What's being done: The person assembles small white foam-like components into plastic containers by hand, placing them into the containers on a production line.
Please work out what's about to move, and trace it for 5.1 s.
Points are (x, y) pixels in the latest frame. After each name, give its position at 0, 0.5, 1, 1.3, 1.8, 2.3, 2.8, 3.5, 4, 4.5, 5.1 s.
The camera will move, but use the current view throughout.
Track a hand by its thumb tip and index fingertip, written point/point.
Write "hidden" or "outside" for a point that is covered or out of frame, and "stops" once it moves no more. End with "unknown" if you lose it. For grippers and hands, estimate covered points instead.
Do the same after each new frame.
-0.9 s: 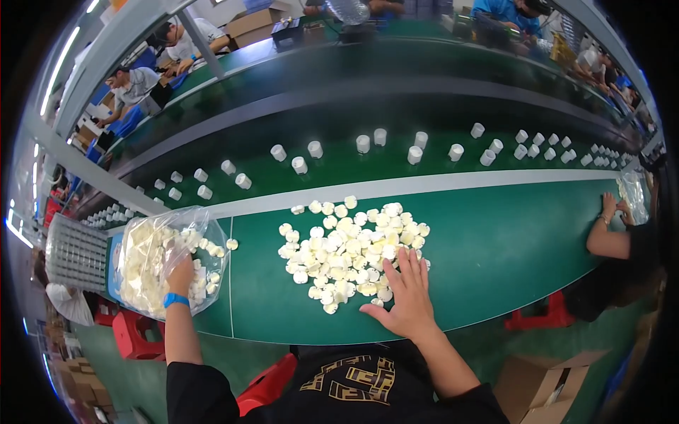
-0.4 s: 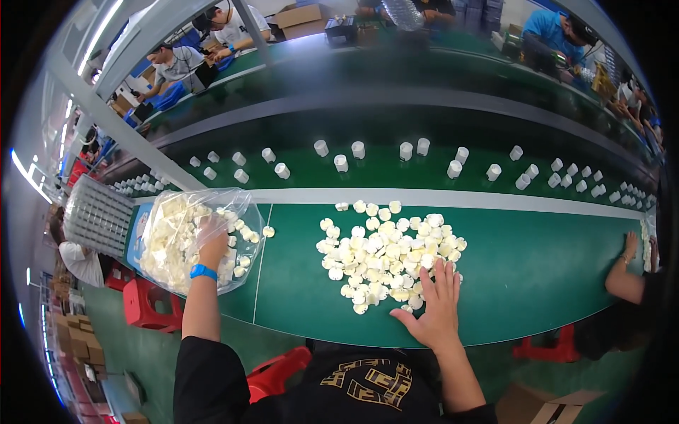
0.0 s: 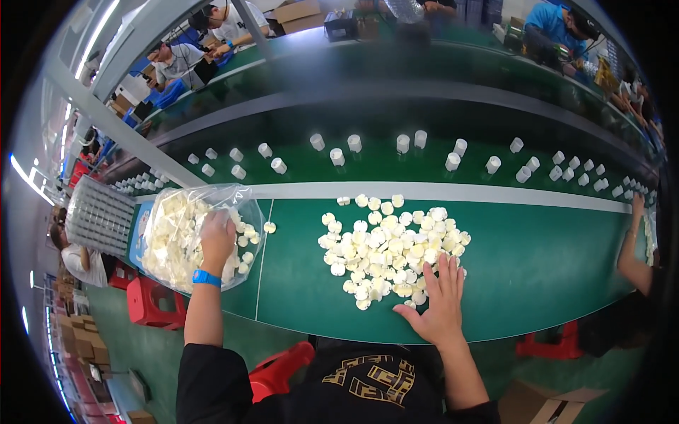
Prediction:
small white plastic container: hidden hidden hidden hidden hidden (497, 174) (363, 208) (321, 158) (358, 189) (412, 257) (417, 280)
small white foam disc: hidden hidden hidden hidden hidden (463, 233) (483, 226) (487, 225) (487, 225) (471, 248) hidden
handful of white foam discs: (221, 220) (373, 229) hidden hidden hidden hidden hidden hidden hidden hidden hidden
left hand: (229, 221)/(225, 210) (381, 245)/(386, 225) (395, 271)/(396, 225) (385, 273)/(383, 224) (430, 199)/(433, 167) (498, 182)/(499, 167) (365, 220)/(371, 190) (331, 168)/(317, 142) (359, 207)/(363, 172) (403, 276)/(420, 244) (403, 286)/(428, 264)
right hand: (398, 307)/(428, 263) (402, 304)/(432, 260) (397, 305)/(429, 261) (393, 306)/(426, 261) (460, 248)/(475, 224) (464, 235)/(466, 235) (484, 237)/(488, 219) (314, 326)/(307, 311) (494, 234)/(494, 217) (467, 260)/(477, 242) (410, 293)/(429, 269)

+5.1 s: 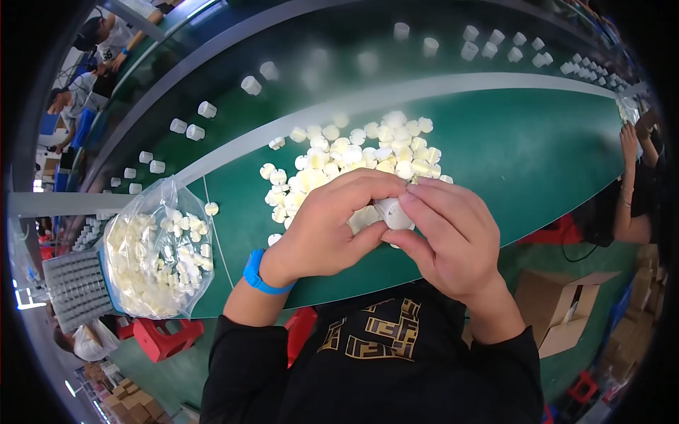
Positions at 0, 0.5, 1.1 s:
small white plastic container: (395, 213) (389, 217) (385, 87)
left hand: (380, 224)/(402, 188) (379, 229)/(401, 191) (386, 97)/(383, 73)
right hand: (392, 232)/(406, 196) (403, 222)/(406, 197) (462, 188)/(480, 166)

